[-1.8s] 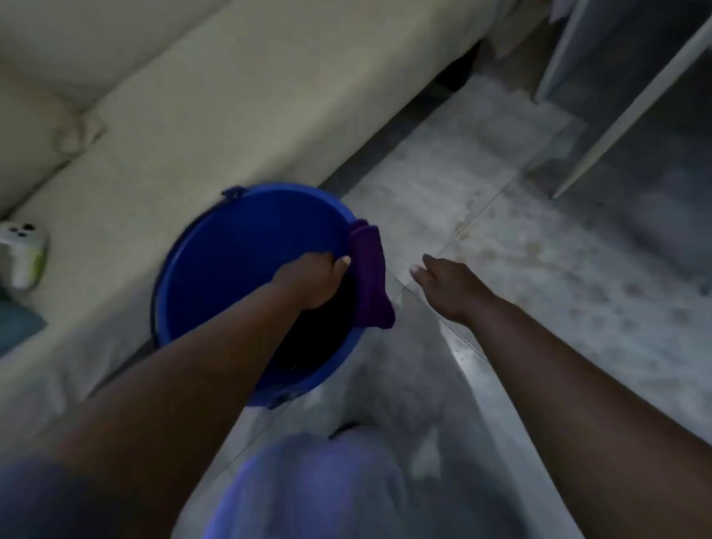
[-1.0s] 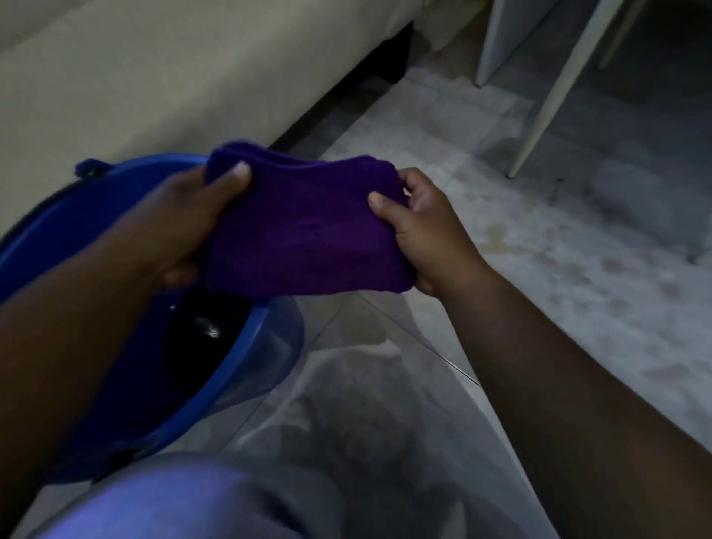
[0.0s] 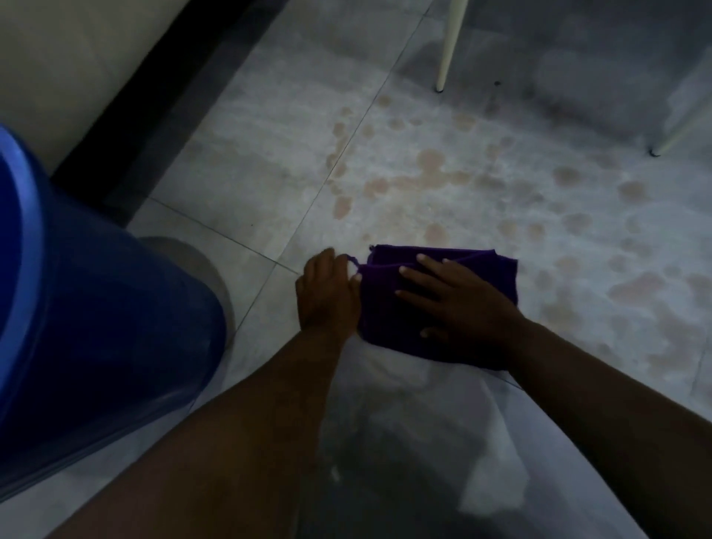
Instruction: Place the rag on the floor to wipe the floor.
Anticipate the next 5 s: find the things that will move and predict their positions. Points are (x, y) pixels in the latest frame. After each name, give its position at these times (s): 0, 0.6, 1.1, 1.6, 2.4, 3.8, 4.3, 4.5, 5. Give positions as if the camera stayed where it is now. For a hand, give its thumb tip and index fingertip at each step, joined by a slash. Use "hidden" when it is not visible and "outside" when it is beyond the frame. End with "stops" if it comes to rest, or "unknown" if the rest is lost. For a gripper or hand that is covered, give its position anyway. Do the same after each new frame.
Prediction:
purple rag: (434, 304) (404, 202) (431, 223) (300, 234) (353, 170) (462, 139) (509, 174) (541, 130) (491, 131)
left hand: (355, 275)/(342, 261) (339, 285)/(315, 255) (317, 272)/(282, 255) (312, 276)/(273, 261) (357, 218)/(308, 207) (355, 211)/(296, 197) (436, 209)/(381, 177) (448, 213)/(393, 180) (428, 204)/(383, 181)
right hand: (425, 335)/(407, 295) (372, 213)/(380, 178) (410, 246)/(402, 217) (289, 257)/(270, 237) (342, 190)/(325, 163) (438, 152)/(439, 121) (488, 200)/(478, 164) (514, 146)/(516, 111) (461, 143)/(465, 117)

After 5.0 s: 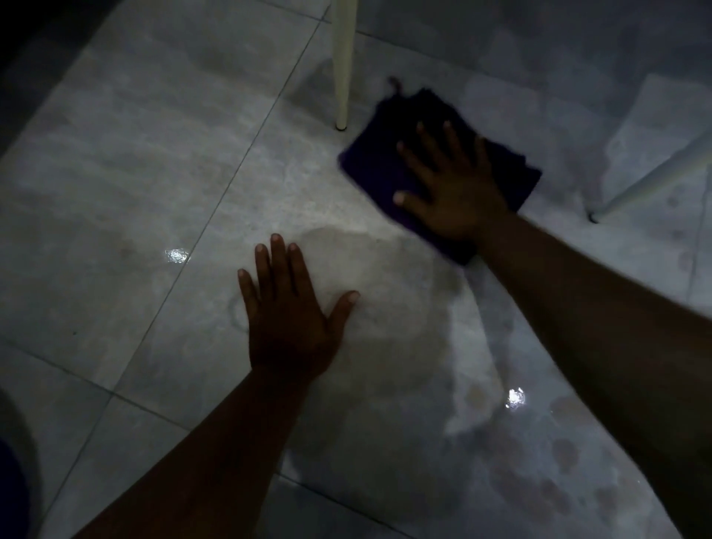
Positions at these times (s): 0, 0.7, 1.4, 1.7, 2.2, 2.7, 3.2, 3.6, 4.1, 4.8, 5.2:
purple rag: (437, 173) (487, 247) (559, 416) outside (642, 388) outside (692, 197) outside outside outside (507, 418)
left hand: (351, 288)/(291, 247) (339, 277)/(290, 242) (447, 350)/(422, 295) (499, 375)/(478, 312) (528, 304)/(503, 261) (567, 310)/(532, 251) (545, 296)/(516, 239) (540, 292)/(507, 237) (557, 292)/(522, 229) (379, 357)/(358, 300) (284, 369)/(265, 321)
right hand: (396, 192)/(403, 148) (436, 271)/(451, 218) (510, 451)/(513, 374) outside/(661, 517) (588, 416)/(592, 345) (693, 300)/(707, 244) (649, 195)/(665, 152) (682, 323)/(692, 276) outside outside (449, 455)/(458, 372)

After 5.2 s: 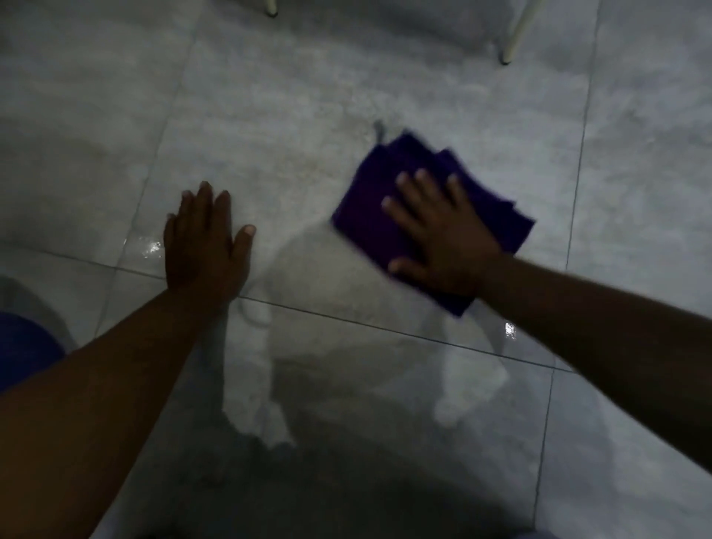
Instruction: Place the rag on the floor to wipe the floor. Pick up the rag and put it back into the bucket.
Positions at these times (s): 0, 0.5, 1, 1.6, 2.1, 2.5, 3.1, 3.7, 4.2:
purple rag: (432, 220) (492, 192) (385, 272) (218, 319) (610, 342) (439, 207) (438, 233) outside hidden
left hand: (246, 227)/(221, 194) (207, 245)/(177, 213) (174, 241)/(137, 202) (117, 264)/(97, 237) (282, 266)/(255, 223) (305, 241)/(277, 224) (395, 199)/(382, 208) unknown
right hand: (391, 258)/(391, 200) (453, 214)/(458, 156) (389, 318)/(353, 275) (207, 373)/(178, 324) (590, 385)/(569, 314) (406, 245)/(403, 185) (479, 283)/(489, 262) (319, 73)/(269, 106) unknown

